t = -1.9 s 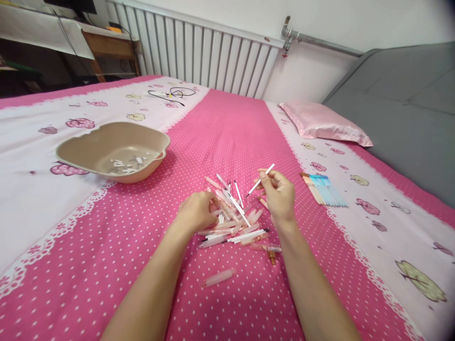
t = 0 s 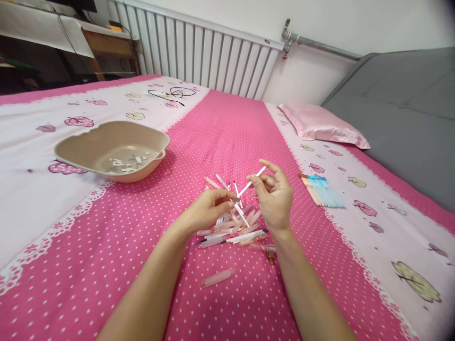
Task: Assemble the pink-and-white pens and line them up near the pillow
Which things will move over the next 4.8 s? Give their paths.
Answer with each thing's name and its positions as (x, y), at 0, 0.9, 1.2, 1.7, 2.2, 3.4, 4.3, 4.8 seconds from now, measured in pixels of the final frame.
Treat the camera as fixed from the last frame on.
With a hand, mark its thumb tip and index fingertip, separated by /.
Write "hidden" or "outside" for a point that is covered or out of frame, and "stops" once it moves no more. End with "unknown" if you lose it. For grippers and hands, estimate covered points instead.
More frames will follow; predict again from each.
white pen refill: (251, 183) (233, 181) (230, 178) (229, 178) (236, 186) (270, 177) stops
translucent pink pen grip section: (233, 199) (227, 193) (227, 188) (226, 188) (229, 195) hidden (194, 193) (194, 193)
peach pen barrel with brown end: (263, 204) (263, 204) (263, 204) (264, 202) (252, 180) (237, 207) stops
translucent pink pen grip section: hidden hidden hidden hidden hidden hidden (227, 225) (238, 204)
left hand: (237, 204)/(240, 207) (233, 192)/(237, 190) (232, 189)/(233, 188) (233, 188)/(231, 187) (237, 198)/(237, 196) (220, 198)/(218, 198) (235, 226)/(221, 231) (240, 207)/(234, 215)
right hand: (253, 177)/(259, 161) (244, 182)/(247, 162) (259, 193)/(257, 186) (265, 209)/(265, 207) (247, 188)/(248, 180) (292, 164)/(282, 168) (284, 165)/(278, 170) (291, 163)/(279, 170)

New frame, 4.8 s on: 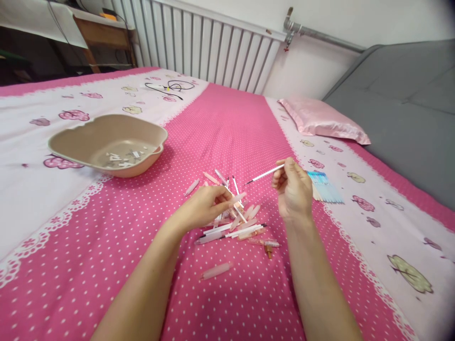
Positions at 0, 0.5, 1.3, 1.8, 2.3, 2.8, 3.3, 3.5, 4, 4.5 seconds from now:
white pen refill: (267, 173) (267, 176) (249, 180) (238, 175) (230, 170) (233, 172) (242, 180) (241, 180) (239, 182) hidden
peach pen barrel with brown end: (235, 201) (235, 201) (235, 201) (235, 201) (235, 201) (257, 173) (265, 165) (261, 166) (251, 171) (249, 172)
translucent pink pen grip section: (237, 199) (238, 197) (235, 191) (229, 184) (224, 179) (226, 182) (229, 190) stops
left hand: (239, 202)/(233, 210) (235, 200)/(233, 207) (235, 194)/(232, 199) (228, 188)/(230, 191) (223, 185)/(225, 187) (226, 187)/(227, 190) (230, 193)/(229, 195) stops
right hand: (291, 157)/(278, 165) (287, 158)/(278, 166) (260, 168)/(251, 174) (241, 180)/(232, 177) (236, 207)/(235, 206) (250, 178)/(252, 177) (258, 169)/(257, 163) (255, 171)/(254, 165) (247, 175)/(244, 169) (245, 177)/(242, 170)

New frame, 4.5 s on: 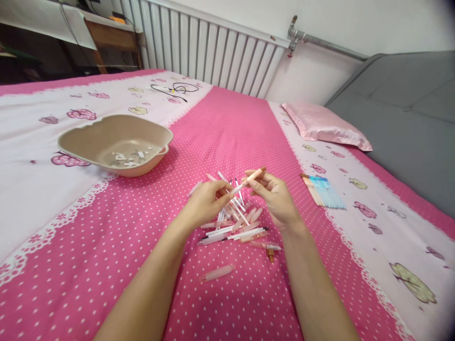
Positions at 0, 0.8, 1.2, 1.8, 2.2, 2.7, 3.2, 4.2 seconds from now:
left hand: (235, 194)/(235, 197) (239, 195)/(236, 198) (237, 196)/(238, 199) (238, 195)/(239, 201) (241, 200)/(241, 206) (242, 205)/(234, 200) (251, 202)/(240, 213) (238, 203)/(234, 210)
right hand: (250, 180)/(247, 173) (249, 180)/(251, 171) (247, 183)/(247, 168) (248, 182)/(247, 172) (247, 185)/(245, 171) (243, 187)/(243, 175) (243, 188)/(244, 177) (247, 184)/(244, 180)

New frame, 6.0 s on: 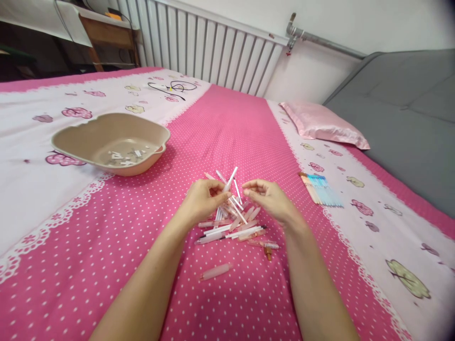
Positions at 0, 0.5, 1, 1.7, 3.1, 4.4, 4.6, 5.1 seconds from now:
white pen refill: (231, 178) (225, 174) (213, 168) (199, 160) (214, 167) (238, 187) hidden hidden
translucent pink pen grip section: (227, 188) (221, 183) (212, 179) (201, 171) (212, 177) (231, 195) stops
pink-and-white pen barrel: hidden hidden hidden hidden (241, 175) (255, 171) (249, 174) (250, 174)
left hand: (231, 195)/(229, 199) (226, 189)/(224, 193) (218, 184)/(216, 184) (205, 175)/(208, 176) (216, 182)/(217, 188) (233, 199)/(224, 210) stops
right hand: (244, 192)/(241, 189) (258, 208)/(249, 207) (238, 229)/(231, 227) (231, 210)/(224, 209) (236, 190)/(239, 192) (245, 180)/(245, 181) (240, 183)/(240, 185) (239, 184)/(240, 186)

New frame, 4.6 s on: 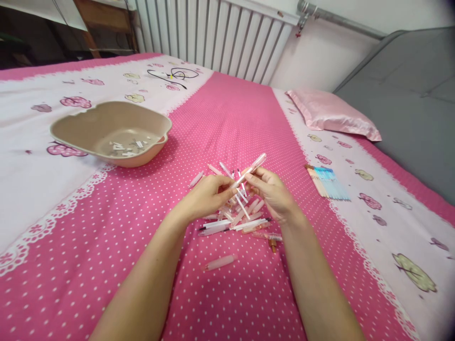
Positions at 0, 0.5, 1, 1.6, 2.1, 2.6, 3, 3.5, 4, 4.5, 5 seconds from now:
left hand: (238, 189)/(231, 202) (239, 188)/(229, 201) (240, 190)/(234, 200) (243, 195)/(235, 204) (244, 190)/(236, 201) (245, 191)/(236, 202) (246, 192)/(237, 203) (245, 190)/(237, 202) (246, 190)/(235, 201) (244, 190)/(237, 201) (242, 189)/(238, 194)
right hand: (245, 175)/(244, 176) (243, 176)/(244, 178) (241, 175)/(246, 179) (244, 177)/(245, 163) (248, 175)/(246, 154) (247, 174)/(247, 158) (245, 177)/(246, 158) (245, 178)/(247, 156) (247, 176)/(248, 157) (247, 177)/(245, 157) (245, 179)/(243, 164)

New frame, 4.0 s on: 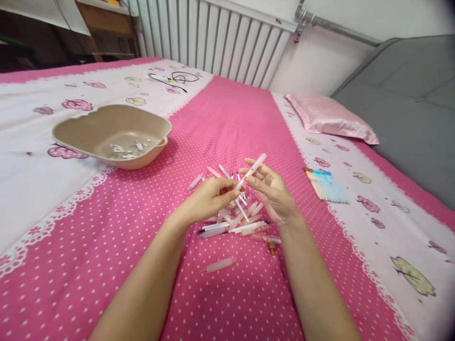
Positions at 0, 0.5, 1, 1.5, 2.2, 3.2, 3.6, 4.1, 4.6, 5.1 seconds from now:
translucent pink pen grip section: (240, 185) (240, 183) (240, 184) (240, 183) (247, 190) (252, 208) (338, 224) (341, 223) (339, 224) (337, 225)
pink-and-white pen barrel: (256, 165) (255, 166) (257, 166) (253, 158) (255, 164) (243, 197) (339, 208) (337, 207) (336, 210) (333, 209)
left hand: (244, 193)/(234, 203) (243, 192)/(236, 203) (241, 192)/(237, 196) (247, 192)/(241, 196) (251, 197)/(244, 205) (247, 214)/(240, 192) (181, 262)/(173, 230) (179, 274)/(168, 237) (180, 278)/(170, 239) (180, 278)/(170, 240)
right hand: (246, 179)/(247, 160) (246, 180)/(244, 160) (244, 182)/(243, 167) (244, 179)/(242, 166) (245, 179)/(243, 170) (246, 215)/(247, 190) (338, 232)/(336, 220) (348, 237)/(344, 230) (344, 233)/(341, 228) (343, 234)/(337, 229)

